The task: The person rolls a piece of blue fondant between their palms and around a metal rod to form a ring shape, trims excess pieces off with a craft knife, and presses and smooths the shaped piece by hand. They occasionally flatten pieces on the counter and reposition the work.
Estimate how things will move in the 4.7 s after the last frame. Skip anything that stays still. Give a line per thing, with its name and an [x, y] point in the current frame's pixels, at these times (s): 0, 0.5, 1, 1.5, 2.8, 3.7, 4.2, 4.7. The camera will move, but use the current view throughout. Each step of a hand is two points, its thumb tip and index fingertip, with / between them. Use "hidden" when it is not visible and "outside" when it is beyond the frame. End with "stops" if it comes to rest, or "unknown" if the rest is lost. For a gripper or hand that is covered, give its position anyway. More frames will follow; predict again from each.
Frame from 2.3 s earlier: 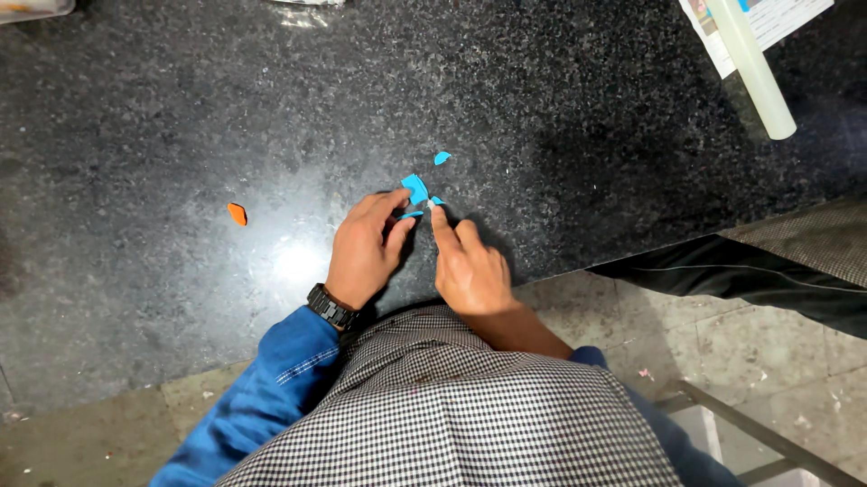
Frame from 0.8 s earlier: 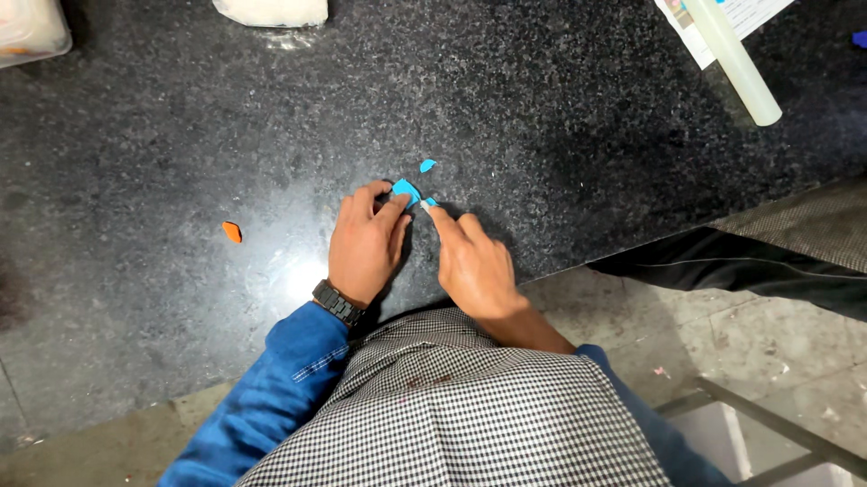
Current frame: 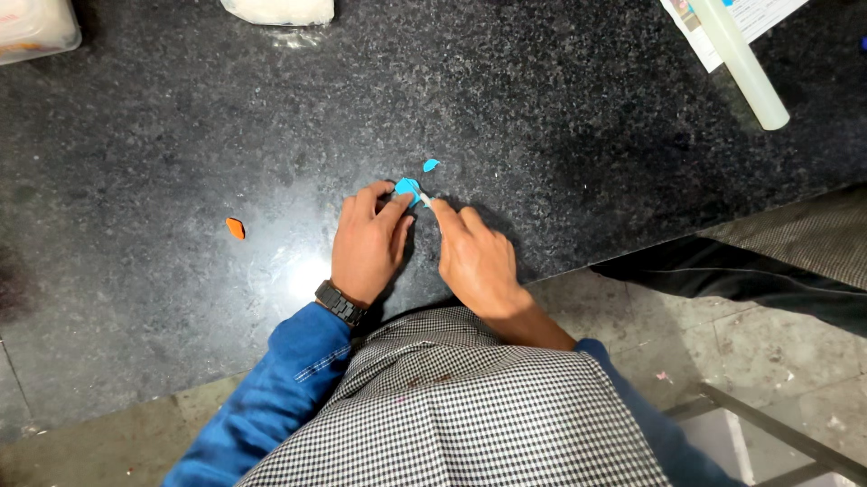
metal craft knife: [425, 199] [422, 194] [429, 204] [425, 198] [442, 197] [527, 183] [422, 174] [407, 175]
main blue fondant piece: [408, 189] [407, 188] [409, 185] [407, 190] [407, 188] [405, 174] stops
left hand: [408, 221]/[408, 195] [408, 221]/[409, 191] [409, 223]/[410, 191] [406, 221]/[403, 192] [400, 210]/[396, 176] [395, 197]/[396, 161] [379, 185]/[373, 153] [385, 196]/[383, 175]
right hand: [445, 232]/[437, 201] [442, 227]/[431, 196] [451, 239]/[438, 208] [445, 229]/[435, 201] [456, 215]/[452, 194] [527, 185]/[521, 171] [443, 190]/[436, 169] [424, 188]/[415, 166]

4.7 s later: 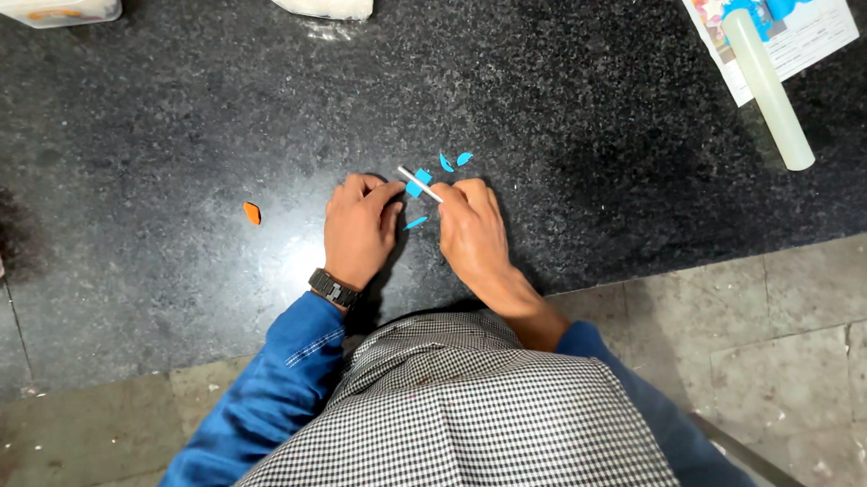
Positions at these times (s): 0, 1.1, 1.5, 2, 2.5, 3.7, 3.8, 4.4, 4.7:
left hand: [399, 206]/[399, 184] [386, 194]/[411, 167] [380, 202]/[406, 174] [412, 208]/[421, 161] [408, 205]/[427, 171] [405, 196]/[411, 182] [406, 196]/[413, 181] [410, 188]/[421, 171] [409, 195]/[418, 179]
right hand: [439, 203]/[433, 180] [435, 192]/[432, 176] [432, 199]/[427, 184] [432, 199]/[426, 182] [428, 200]/[424, 183] [426, 203]/[412, 179] stops

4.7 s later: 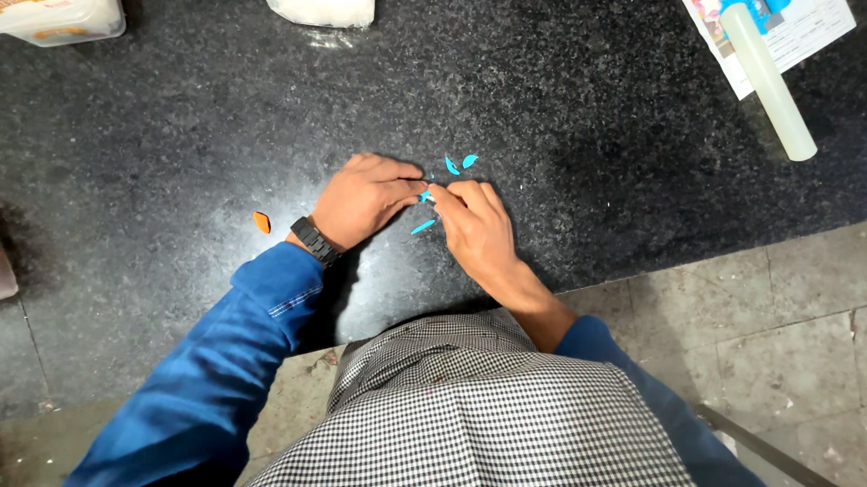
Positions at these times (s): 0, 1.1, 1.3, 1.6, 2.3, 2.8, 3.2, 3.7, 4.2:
metal craft knife: [429, 198] [427, 207] [422, 212] [421, 215] [424, 214] [428, 206] [425, 204] [423, 205] [413, 208]
main blue fondant piece: [424, 198] [419, 207] [416, 213] [409, 213] [411, 211] [417, 204] [410, 198] [412, 199] [410, 211]
thin blue fondant strip: [423, 227] [423, 227] [423, 227] [423, 227] [423, 220] [423, 214] [414, 246] [402, 292] [402, 292]
left hand: [424, 199]/[432, 184] [416, 217]/[422, 196] [409, 226]/[413, 205] [390, 220]/[397, 208] [392, 211]/[398, 198] [417, 215]/[418, 181] [430, 227]/[420, 214] [392, 223]/[389, 214] [427, 233]/[414, 187]
right hand: [436, 204]/[427, 181] [427, 213]/[424, 198] [429, 219]/[424, 205] [435, 227]/[424, 213] [440, 222]/[429, 208] [430, 212]/[426, 195] [431, 210]/[426, 195] [436, 214]/[436, 200] [451, 217]/[457, 208]

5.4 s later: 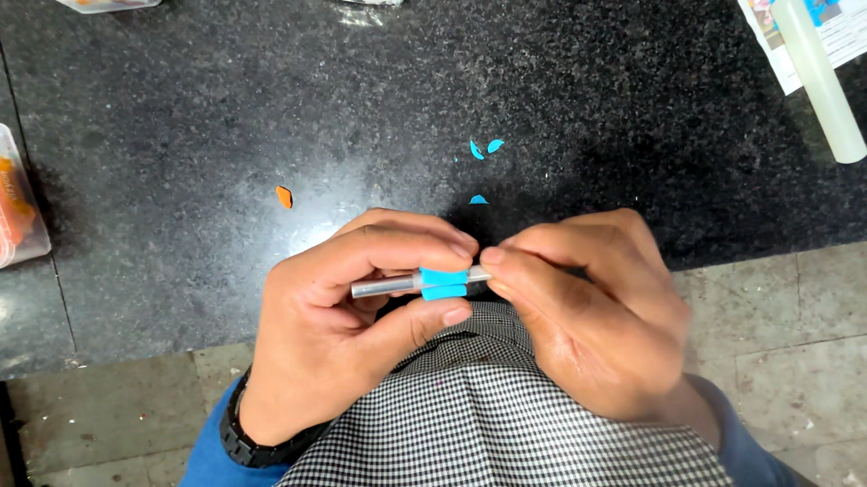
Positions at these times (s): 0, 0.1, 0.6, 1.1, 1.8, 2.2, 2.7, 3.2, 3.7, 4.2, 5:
metal craft knife: [417, 284] [417, 286] [420, 282] [428, 287] [459, 308] [441, 305] [417, 323] [471, 307] [466, 320] [469, 263] [543, 300]
main blue fondant piece: [443, 283] [446, 286] [449, 282] [464, 281] [494, 295] [491, 299] [493, 282] [497, 292] [491, 299] [470, 271] [501, 303]
left hand: [457, 316]/[459, 259] [462, 318]/[461, 263] [465, 307]/[460, 259] [479, 312]/[473, 251] [527, 324]/[510, 269] [504, 321]/[503, 271] [500, 334]/[497, 292] [496, 309]/[501, 249] [514, 338]/[499, 255] [459, 301]/[475, 233] [493, 321]/[489, 261]
right hand: [483, 275]/[496, 250] [483, 276]/[496, 253] [479, 290]/[495, 256] [496, 274]/[511, 248] [516, 291]/[553, 250] [503, 305]/[538, 264] [489, 311]/[526, 295] [512, 292]/[541, 255] [514, 290]/[538, 267] [495, 325]/[522, 274] [503, 337]/[546, 232]

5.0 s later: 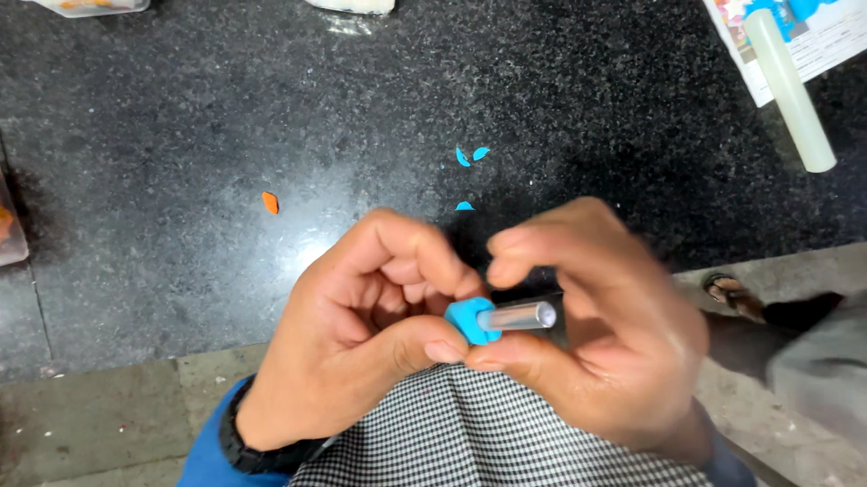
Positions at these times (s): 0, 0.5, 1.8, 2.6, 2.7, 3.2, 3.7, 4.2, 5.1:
metal craft knife: [512, 317] [495, 275] [375, 179] [373, 162] [375, 181] [367, 145] [360, 127] [355, 170] [356, 146]
main blue fondant piece: [471, 319] [473, 277] [386, 177] [383, 161] [387, 180] [377, 144] [373, 126] [367, 167] [368, 144]
left hand: [463, 337]/[461, 277] [441, 301]/[441, 259] [418, 231]/[361, 166] [422, 216]/[357, 138] [424, 245]/[362, 167] [420, 190]/[350, 111] [423, 169]/[344, 73] [409, 225]/[340, 149] [412, 193]/[346, 115]
right hand: [474, 352]/[514, 251] [491, 318]/[502, 245] [392, 222]/[395, 153] [383, 204]/[385, 124] [391, 233]/[391, 152] [373, 187]/[377, 101] [363, 174]/[371, 80] [370, 220]/[373, 141] [369, 178]/[370, 101]

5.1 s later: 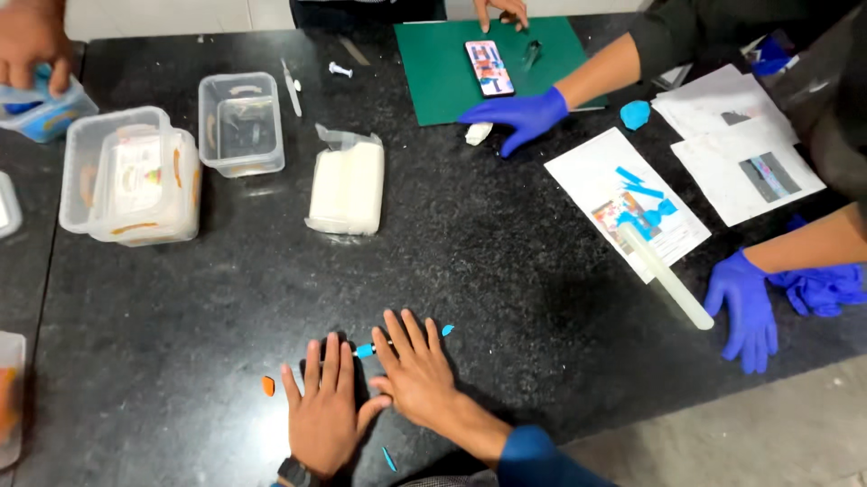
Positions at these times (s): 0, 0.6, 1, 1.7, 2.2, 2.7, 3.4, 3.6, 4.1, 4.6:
metal craft knife: [355, 353] [344, 359] [346, 369] [356, 377] [363, 383] [365, 383] [364, 374] [362, 393] [360, 362] [379, 389]
main blue fondant piece: [364, 350] [365, 362] [371, 372] [373, 376] [373, 379] [375, 382] [374, 372] [376, 390] [368, 359] [369, 393]
left hand: [400, 390]/[349, 330] [349, 398]/[327, 372] [386, 393]/[367, 352] [445, 309]/[437, 331] [410, 431]/[356, 365] [412, 437]/[356, 369] [412, 422]/[355, 354] [410, 454]/[356, 386] [405, 400]/[350, 337] [375, 438]/[348, 391]
right hand: [363, 377]/[367, 317] [378, 369]/[378, 357] [388, 381]/[392, 373] [405, 334]/[413, 341] [377, 417]/[383, 351] [382, 419]/[387, 356] [379, 410]/[384, 344] [386, 440]/[390, 371] [369, 391]/[380, 325] [384, 388]/[380, 376]

